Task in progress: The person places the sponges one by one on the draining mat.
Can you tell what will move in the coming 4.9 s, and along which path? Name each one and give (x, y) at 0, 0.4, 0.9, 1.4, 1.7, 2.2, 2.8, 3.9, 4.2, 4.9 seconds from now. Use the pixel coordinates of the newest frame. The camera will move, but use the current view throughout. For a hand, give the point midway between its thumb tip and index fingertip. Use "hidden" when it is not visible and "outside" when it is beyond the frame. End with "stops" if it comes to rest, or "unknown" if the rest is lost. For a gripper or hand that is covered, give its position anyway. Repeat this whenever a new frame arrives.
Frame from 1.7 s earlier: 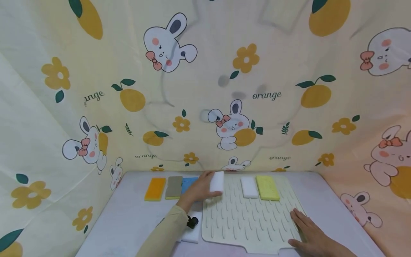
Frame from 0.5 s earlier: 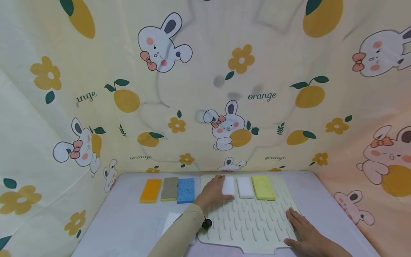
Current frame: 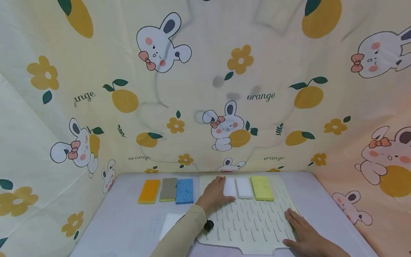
left hand: (234, 187) (234, 187) (230, 186) (219, 185) (213, 184) (199, 182) (182, 182) (156, 190) stops

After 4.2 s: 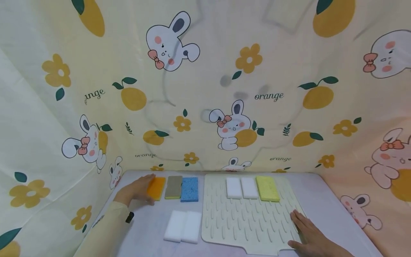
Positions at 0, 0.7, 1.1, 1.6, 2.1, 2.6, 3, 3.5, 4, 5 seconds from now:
orange sponge: (156, 188) (157, 188) (156, 188) (156, 188) (153, 187) (152, 185) (157, 179) (172, 178) (186, 179) (206, 184)
left hand: (160, 189) (160, 189) (161, 189) (160, 189) (157, 189) (156, 186) (162, 181) (177, 179) (190, 180) (212, 184)

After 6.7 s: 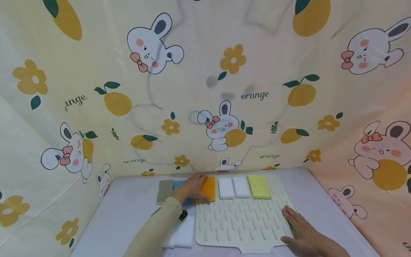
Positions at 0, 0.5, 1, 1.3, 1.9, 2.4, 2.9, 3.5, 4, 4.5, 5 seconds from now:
white sponge: (169, 239) (169, 239) (169, 239) (169, 239) (169, 239) (169, 239) (169, 239) (167, 234) (167, 233) (165, 227) (172, 222)
white sponge: (184, 231) (184, 231) (184, 231) (184, 231) (184, 231) (184, 231) (184, 231) (185, 231) (184, 231) (182, 222) (190, 215)
left hand: (213, 188) (214, 188) (209, 188) (201, 189) (188, 199) (177, 216) (171, 231) (172, 231) (173, 231) (170, 224) (178, 217)

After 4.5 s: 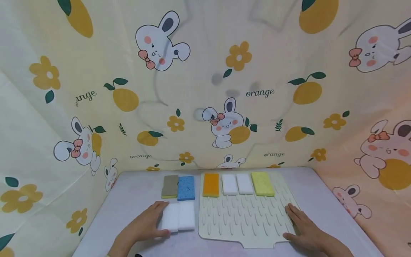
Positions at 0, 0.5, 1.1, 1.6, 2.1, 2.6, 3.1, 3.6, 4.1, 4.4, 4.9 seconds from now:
white sponge: (170, 217) (178, 212) (188, 208) (185, 209) (173, 212) (176, 214) (173, 209) (181, 207) (191, 205) (199, 205) (215, 205)
white sponge: (186, 216) (194, 209) (204, 206) (201, 206) (188, 212) (191, 215) stops
left hand: (174, 218) (182, 211) (191, 209) (188, 209) (178, 212) (180, 213) (177, 209) (184, 208) (194, 206) (202, 205) (218, 204)

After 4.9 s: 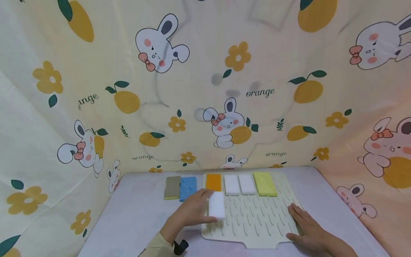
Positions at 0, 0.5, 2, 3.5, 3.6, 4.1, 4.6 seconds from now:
white sponge: (216, 206) (233, 206) (275, 213) stops
left hand: (220, 205) (237, 205) (277, 212) (267, 213) (262, 212) (237, 212) (213, 211)

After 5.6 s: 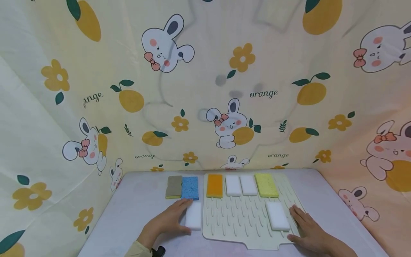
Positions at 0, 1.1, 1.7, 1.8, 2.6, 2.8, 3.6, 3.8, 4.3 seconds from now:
white sponge: (193, 216) (197, 212) (208, 208) (210, 208) (224, 208) (229, 208) (245, 211) (249, 212) (256, 214)
left hand: (197, 216) (201, 212) (210, 208) (212, 208) unknown

